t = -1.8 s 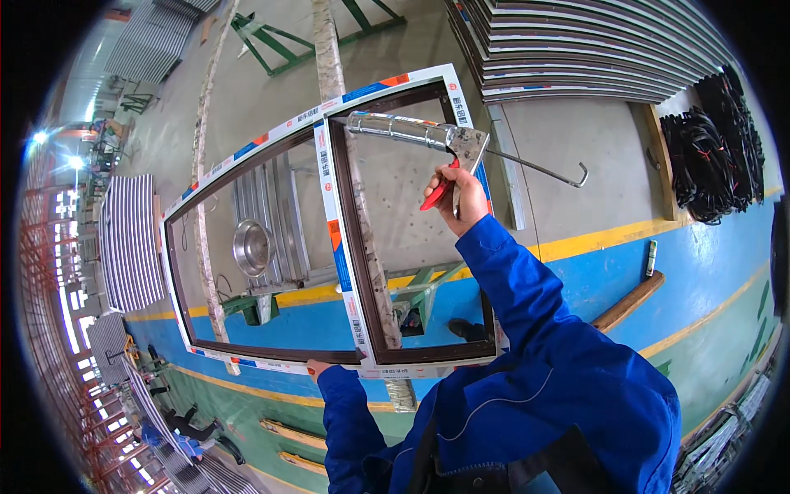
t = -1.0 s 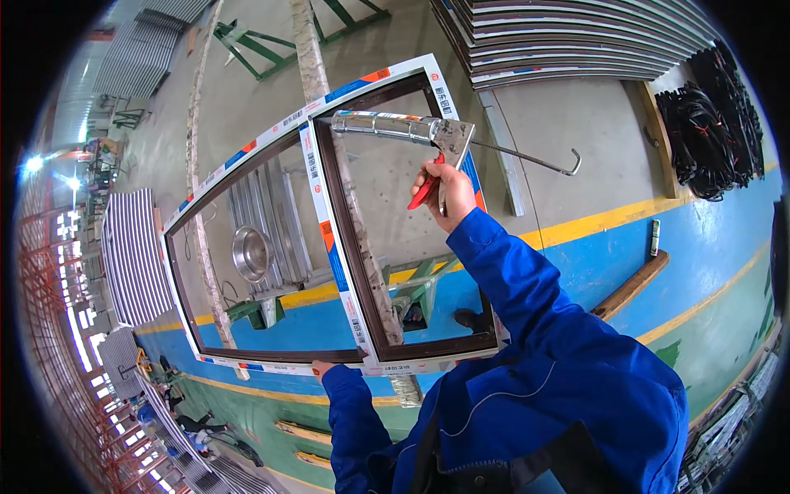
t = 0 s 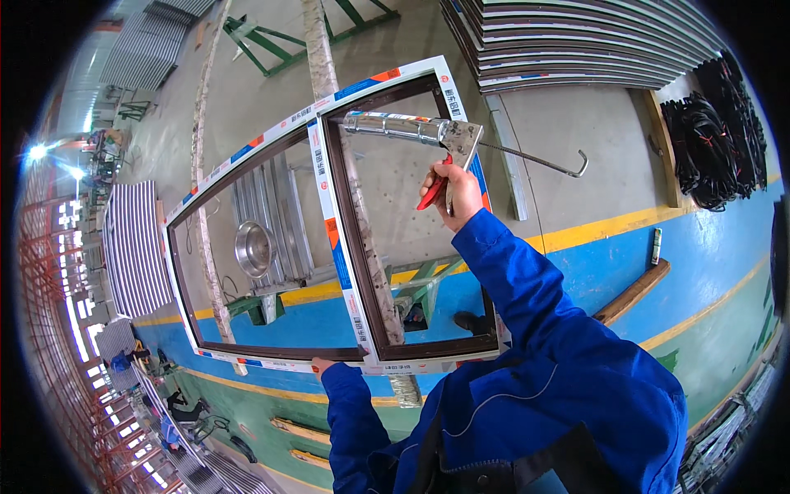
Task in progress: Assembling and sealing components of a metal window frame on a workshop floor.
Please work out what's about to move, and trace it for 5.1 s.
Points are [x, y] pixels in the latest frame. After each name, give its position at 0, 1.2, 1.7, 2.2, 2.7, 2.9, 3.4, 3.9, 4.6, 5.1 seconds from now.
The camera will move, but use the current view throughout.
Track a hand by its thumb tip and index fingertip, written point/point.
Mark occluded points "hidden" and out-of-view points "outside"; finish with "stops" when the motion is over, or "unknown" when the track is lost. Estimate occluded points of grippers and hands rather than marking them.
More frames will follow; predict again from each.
metal caulking gun with red trigger: [434, 131] [420, 115] [426, 119] [488, 217] [456, 295] [418, 325] [415, 361] [387, 370] [391, 318] [363, 208]
right hand: [440, 167]/[432, 170] [428, 160]/[425, 161] [433, 175]/[430, 173] [526, 278]/[509, 249] [499, 341]/[485, 305] [463, 365]/[451, 326] [455, 395]/[443, 359] [411, 320]/[392, 318] [400, 296]/[402, 289] [464, 282]/[463, 261]

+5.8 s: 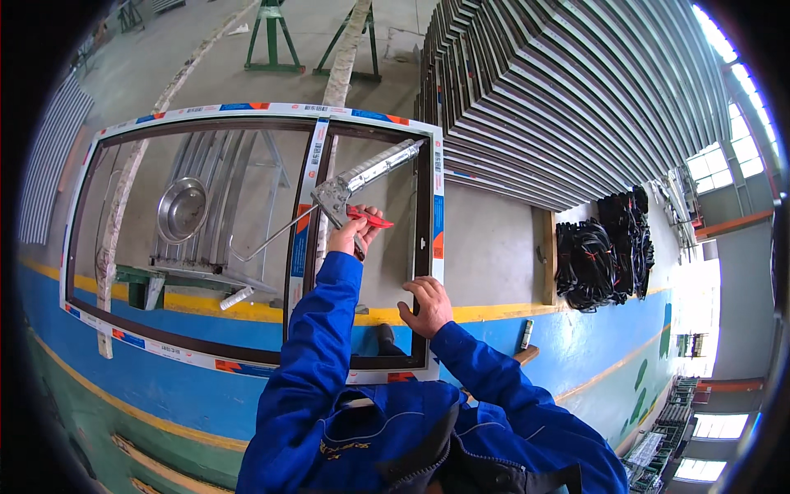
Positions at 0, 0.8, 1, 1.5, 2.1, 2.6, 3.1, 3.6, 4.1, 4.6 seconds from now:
metal caulking gun with red trigger: [349, 183] [347, 184] [346, 183] [346, 186] [345, 190] [346, 186] [349, 188] [387, 165] [280, 280] [296, 335]
left hand: [361, 221]/[362, 207] [349, 208]/[354, 211] [350, 207]/[355, 210] [350, 210]/[355, 214] [350, 215]/[355, 219] [351, 210]/[356, 215] [356, 216]/[359, 222] [381, 194]/[370, 194] [266, 353]/[272, 330] [254, 384]/[265, 366]
right hand: [403, 304]/[408, 288] [405, 303]/[407, 292] [406, 303]/[407, 293] [407, 302]/[408, 293] [407, 302]/[408, 293] [407, 302]/[408, 293] [407, 301]/[408, 293] [419, 308]/[422, 297] [478, 326]/[477, 324] [473, 367]/[471, 366]

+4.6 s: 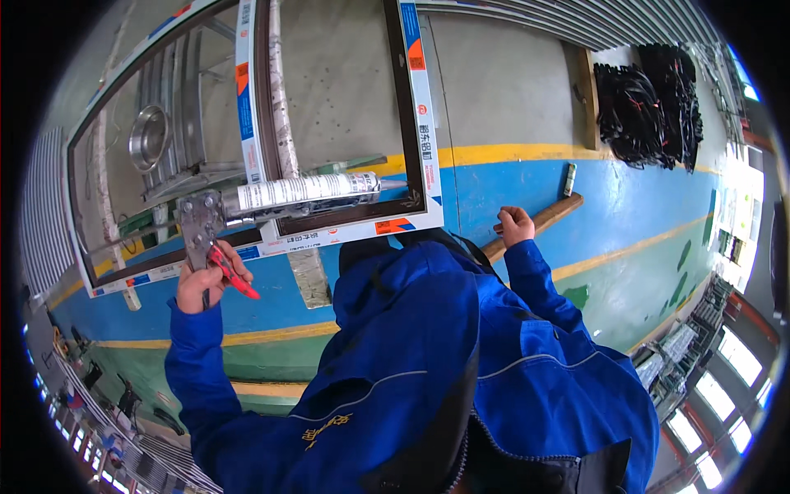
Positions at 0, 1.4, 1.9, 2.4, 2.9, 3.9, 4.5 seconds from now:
metal caulking gun with red trigger: [253, 201] [279, 155] [279, 156] [278, 162] [273, 171] stops
left hand: [213, 273]/[229, 248] [218, 189]/[238, 186] [219, 192]/[237, 190] [220, 199]/[237, 196] [218, 211]/[236, 207] [227, 213]/[241, 210] [222, 217]/[237, 212]
right hand: [501, 211]/[499, 209] [493, 267]/[493, 267] [490, 262]/[489, 262] [489, 263]/[488, 262] [489, 263]/[488, 263] [489, 261]/[489, 260] [489, 256]/[488, 256]

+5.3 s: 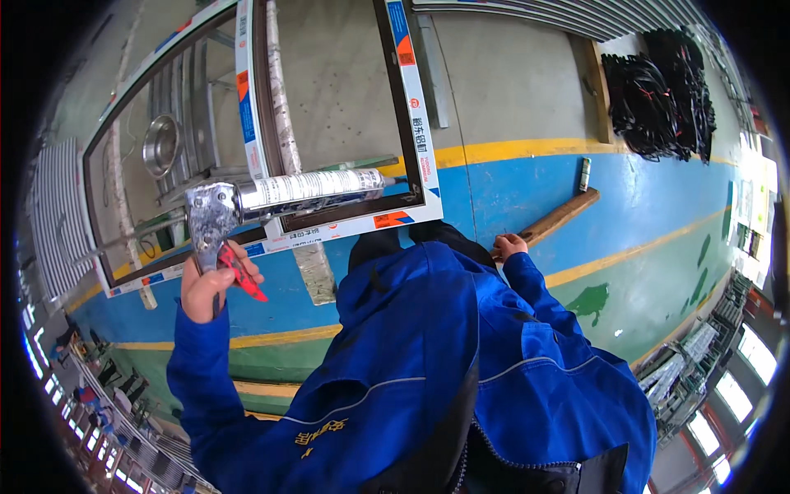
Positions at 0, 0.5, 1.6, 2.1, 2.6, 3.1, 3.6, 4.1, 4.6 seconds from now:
metal caulking gun with red trigger: [259, 198] [189, 456] [251, 442] [217, 394] [195, 312] [197, 282] [183, 281] [177, 283] [172, 285]
metal window frame with printed tape: [228, 130] [228, 130] [206, 121] [206, 133] [194, 141] [176, 157] [183, 158] [190, 148] [189, 141]
left hand: [223, 278]/[238, 253] [251, 384]/[241, 353] [286, 391]/[287, 387] [249, 363]/[249, 363] [221, 286]/[222, 282] [216, 261]/[213, 254] [217, 261]/[220, 256] [241, 273]/[245, 274] [283, 328]/[284, 331]
right hand: [495, 236]/[495, 236] [508, 172]/[509, 168] [319, 223]/[315, 214] [306, 212]/[304, 204] [317, 228]/[317, 220] [303, 261]/[306, 252] [300, 261]/[304, 252] [237, 225]/[235, 217] [199, 222]/[196, 216]

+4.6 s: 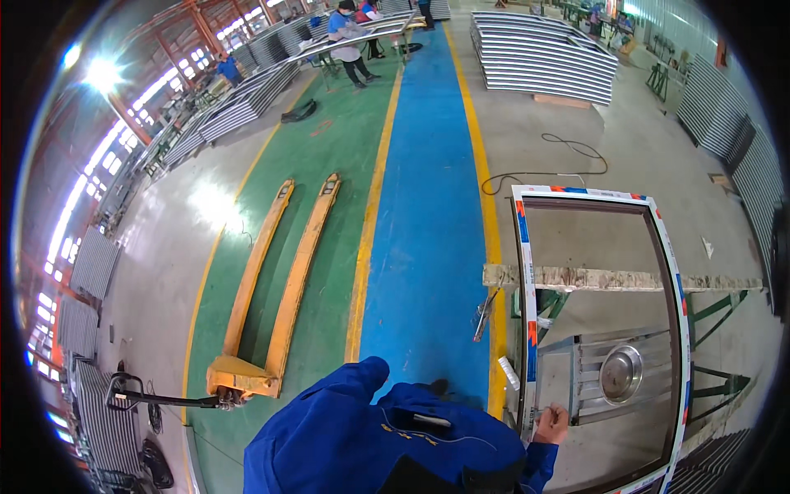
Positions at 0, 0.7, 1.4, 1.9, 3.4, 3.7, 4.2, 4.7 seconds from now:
metal window frame with printed tape: [601, 370] [609, 389] [577, 351] stops
left hand: [386, 382]/[381, 378] [435, 324]/[437, 326] [550, 266]/[555, 257] [557, 290]/[554, 286] [546, 278]/[540, 277] [542, 280]/[536, 280] [536, 291]/[534, 285] [540, 292]/[534, 285]
right hand: [547, 411]/[551, 406] [555, 394]/[566, 388] [582, 401]/[597, 403] [606, 410]/[607, 412] [607, 382]/[612, 381] [587, 298]/[594, 275] [520, 226]/[520, 206] [520, 232]/[511, 208]

